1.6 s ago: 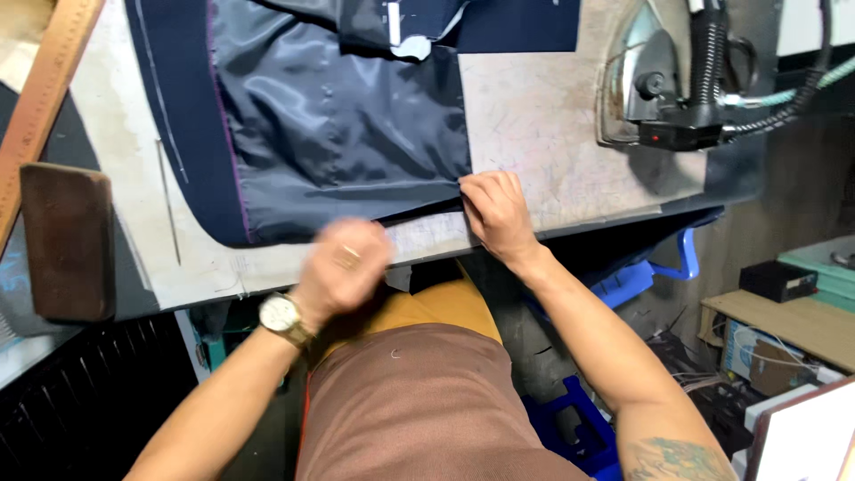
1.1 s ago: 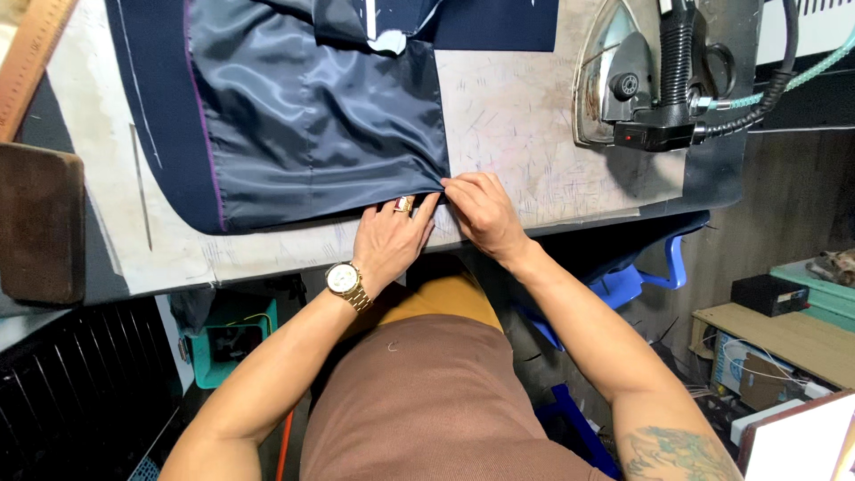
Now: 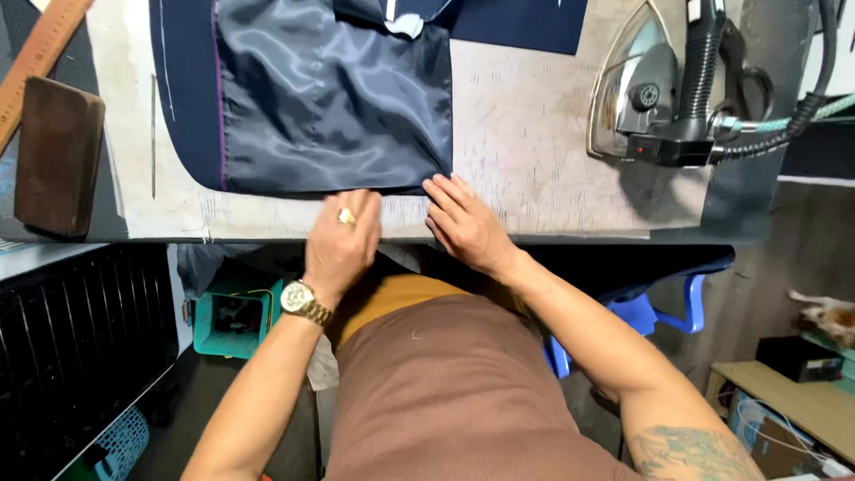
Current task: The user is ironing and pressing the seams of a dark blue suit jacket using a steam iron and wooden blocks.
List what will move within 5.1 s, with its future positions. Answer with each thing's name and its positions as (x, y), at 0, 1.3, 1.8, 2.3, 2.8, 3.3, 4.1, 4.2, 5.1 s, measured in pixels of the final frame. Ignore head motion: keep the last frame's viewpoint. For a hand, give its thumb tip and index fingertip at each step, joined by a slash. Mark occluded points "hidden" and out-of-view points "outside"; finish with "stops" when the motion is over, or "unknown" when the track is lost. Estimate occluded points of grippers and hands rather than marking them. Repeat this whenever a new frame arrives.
steam iron: (655, 96) (633, 139) (468, 262) (486, 253) (478, 240) (480, 233) (473, 225) (474, 226) (452, 217)
thin metal tweezers: (154, 136) (347, 215) (351, 199) (365, 190) (377, 192) (372, 194) (363, 190) (364, 190) (322, 199)
dark blue suit jacket: (321, 73) (307, 91) stops
left hand: (372, 221)/(373, 199) (341, 224)/(350, 220) (357, 206)/(367, 191) (373, 194)/(386, 188) (376, 196)/(389, 191) (375, 200)/(388, 193) (364, 198)/(377, 190) (365, 198)/(378, 190) (328, 205)/(341, 196)
right hand: (423, 220)/(422, 206) (657, 91)/(665, 110) (454, 272)/(474, 247) (472, 260)/(491, 247) (464, 244)/(486, 234) (465, 240)/(489, 227) (458, 236)/(482, 216) (458, 234)/(483, 217) (428, 236)/(451, 215)

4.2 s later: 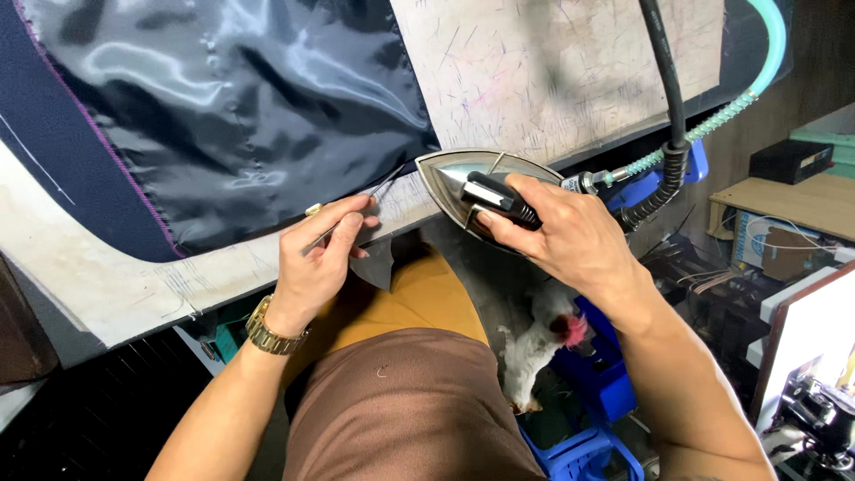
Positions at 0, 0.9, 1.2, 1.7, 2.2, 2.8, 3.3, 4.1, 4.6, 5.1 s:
steam iron: (492, 196) (464, 198) (443, 208) (438, 249) (450, 215) (476, 243) (533, 201) (526, 187) (517, 186) (517, 180)
thin metal tweezers: (353, 210) (308, 241) (290, 252) (284, 242) (288, 254) (336, 246) (396, 192) (392, 192) (388, 194) (371, 202)
left hand: (355, 215)/(367, 200) (317, 241)/(326, 223) (299, 247)/(309, 228) (290, 241)/(298, 221) (291, 253)/(300, 234) (341, 243)/(348, 235) (394, 192)/(408, 182) (397, 189)/(412, 182) (391, 193)/(407, 185) (375, 201)/(388, 192)
right hand: (481, 219)/(500, 185) (450, 238)/(464, 199) (423, 254)/(440, 211) (419, 300)/(432, 250) (432, 252)/(456, 211) (459, 283)/(474, 241) (520, 228)/(539, 203) (512, 211)/(530, 186) (504, 213)/(522, 188) (504, 212)/(522, 182)

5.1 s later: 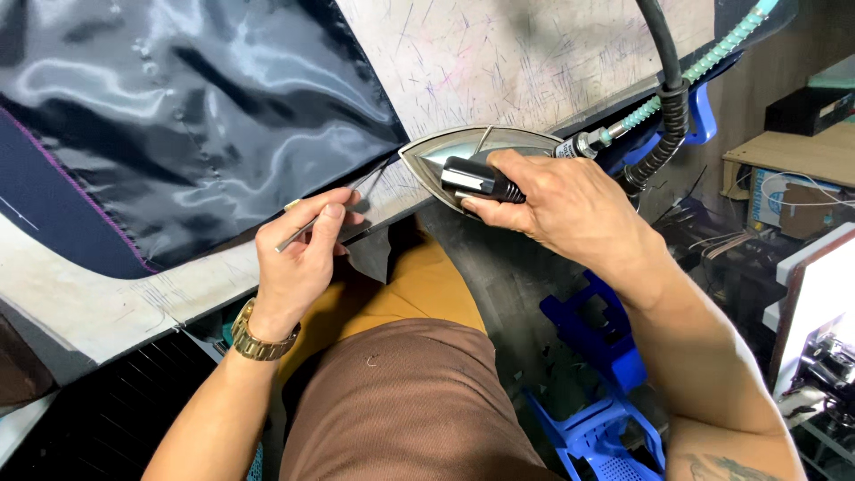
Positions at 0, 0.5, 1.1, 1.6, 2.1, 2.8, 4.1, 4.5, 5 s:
steam iron: (484, 171) (473, 175) (468, 181) (450, 190) (440, 194) (426, 211) (566, 86) stops
thin metal tweezers: (333, 206) (327, 224) (317, 218) (284, 237) (262, 260) (244, 266) (312, 248) (301, 245) (273, 289)
left hand: (337, 205)/(350, 194) (334, 216)/(347, 206) (317, 213)/(331, 202) (294, 230)/(306, 219) (268, 248)/(281, 241) (250, 254)/(262, 246) (316, 240)/(323, 227) (309, 230)/(314, 215) (274, 283)/(282, 268)
right hand: (472, 207)/(490, 172) (462, 210)/(480, 177) (454, 224)/(472, 184) (427, 243)/(448, 199) (419, 250)/(441, 203) (409, 273)/(448, 231) (520, 154)/(519, 149) (393, 211)/(387, 190) (357, 243)/(342, 227)

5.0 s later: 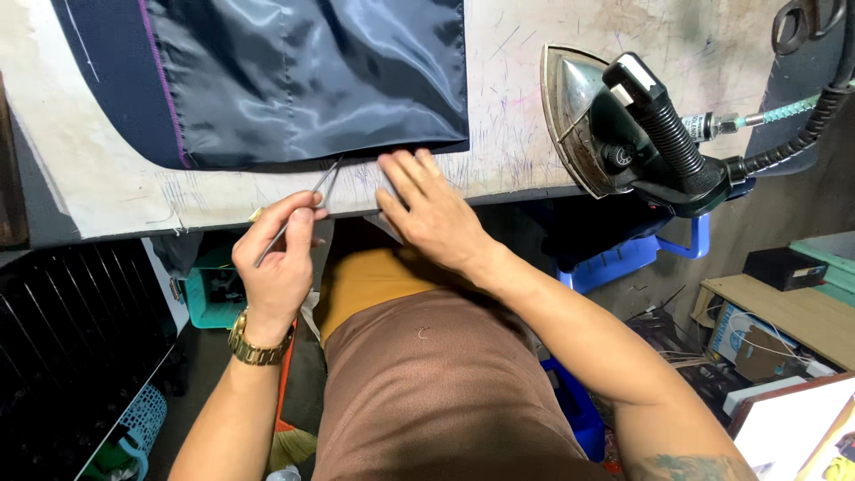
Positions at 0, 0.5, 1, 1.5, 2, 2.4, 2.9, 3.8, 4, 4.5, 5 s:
steam iron: (628, 131) (619, 121) (481, 219) (438, 190) (385, 182) (365, 202) (414, 186) (361, 213) (406, 222) (407, 181) (370, 182)
thin metal tweezers: (298, 212) (315, 200) (301, 193) (280, 197) (198, 206) (179, 207) (223, 198) (167, 183) (158, 163) (204, 181) (170, 216)
left hand: (301, 208)/(314, 197) (321, 197)/(333, 189) (309, 188)/(324, 180) (282, 191)/(301, 184) (203, 201)/(223, 191) (185, 204)/(204, 192) (234, 191)/(252, 181) (172, 177)/(192, 166) (167, 158)/(186, 147) (219, 173)/(237, 166) (191, 201)/(210, 206)
right hand: (383, 208)/(377, 187) (625, 120)/(643, 99) (471, 240)/(501, 213) (407, 205)/(456, 207) (336, 211)/(397, 205) (320, 248)/(382, 233) (384, 205)/(436, 207) (316, 260)/(373, 239) (376, 262)/(419, 246) (373, 204)/(423, 202) (320, 219)/(382, 210)

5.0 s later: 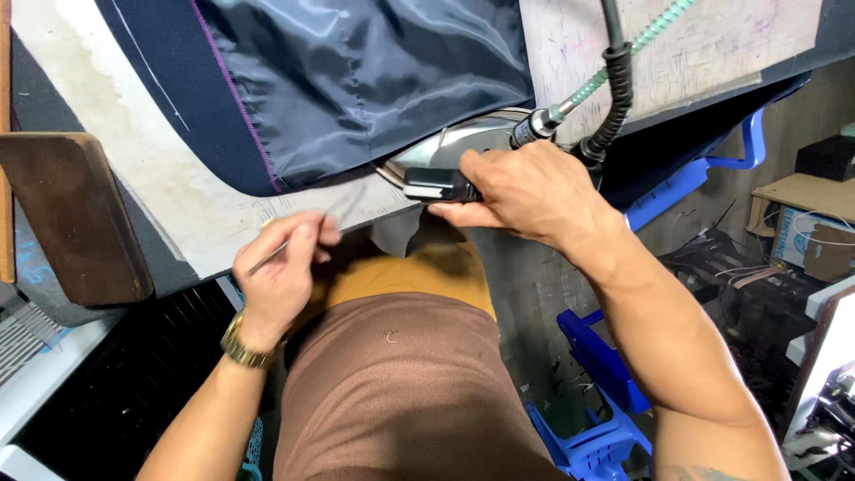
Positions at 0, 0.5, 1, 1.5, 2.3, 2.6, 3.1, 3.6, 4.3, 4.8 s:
steam iron: (457, 166) (435, 185) (449, 188) (663, 118) (675, 52) (692, 73) stops
dark wooden block: (73, 220) (80, 207) (155, 224) (424, 168) (468, 190) (180, 216) (195, 192) stops
thin metal tweezers: (294, 240) (103, 239) (256, 221) (395, 204) (462, 233) (435, 193) (381, 115) hidden hidden hidden
left hand: (308, 223)/(324, 223) (130, 222)/(54, 214) (202, 242)/(126, 216) (441, 196)/(437, 148) (466, 224)/(459, 180) (207, 233)/(150, 218) (377, 95)/(404, 55) (522, 131)/(513, 85) (426, 118)/(438, 98) (188, 144)/(175, 55)
right hand: (433, 211)/(484, 189) (414, 234)/(469, 199) (431, 245)/(477, 209) (674, 135)/(683, 126) (667, 63)/(702, 49) (613, 129)/(610, 124) (474, 135)/(502, 111) (491, 172)/(501, 149) (523, 148)/(535, 136) (658, 134)/(652, 122)

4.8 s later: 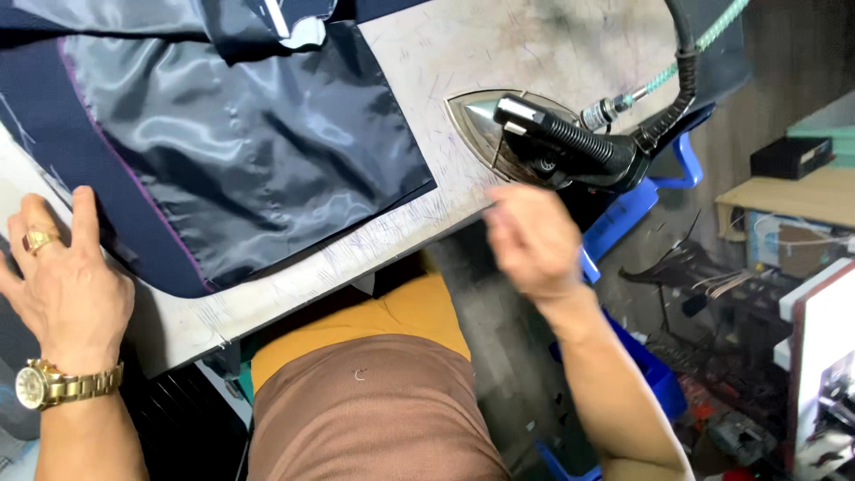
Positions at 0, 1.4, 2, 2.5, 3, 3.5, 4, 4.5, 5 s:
steam iron: (545, 142) (545, 142) (545, 142) (545, 142) (506, 141) (454, 164) (422, 121) (411, 90) (430, 118)
dark wooden block: (86, 318) (86, 318) (86, 318) (86, 318) (86, 318) (86, 318) (86, 318) (86, 318) (39, 251)
dark blue suit jacket: (220, 120) (236, 69) (221, 70) (232, 91) (239, 76) (234, 83) (234, 77) (206, 21) (206, 21)
left hand: (100, 265)/(79, 195) (338, 58)/(342, 33) (343, 34)/(345, 0) (358, 35)/(340, 17) (362, 37)/(352, 19) (354, 25)/(345, 26) (349, 23)/(345, 21) (152, 122)/(151, 103) (127, 265)/(31, 247)
right hand: (493, 212)/(490, 202) (351, 41)/(349, 13) (396, 117)/(389, 108) (596, 50)/(606, 37) (508, 126)/(503, 112) (432, 156)/(470, 156) (409, 105)/(441, 113) (390, 72)/(429, 78) (417, 118)/(452, 112)

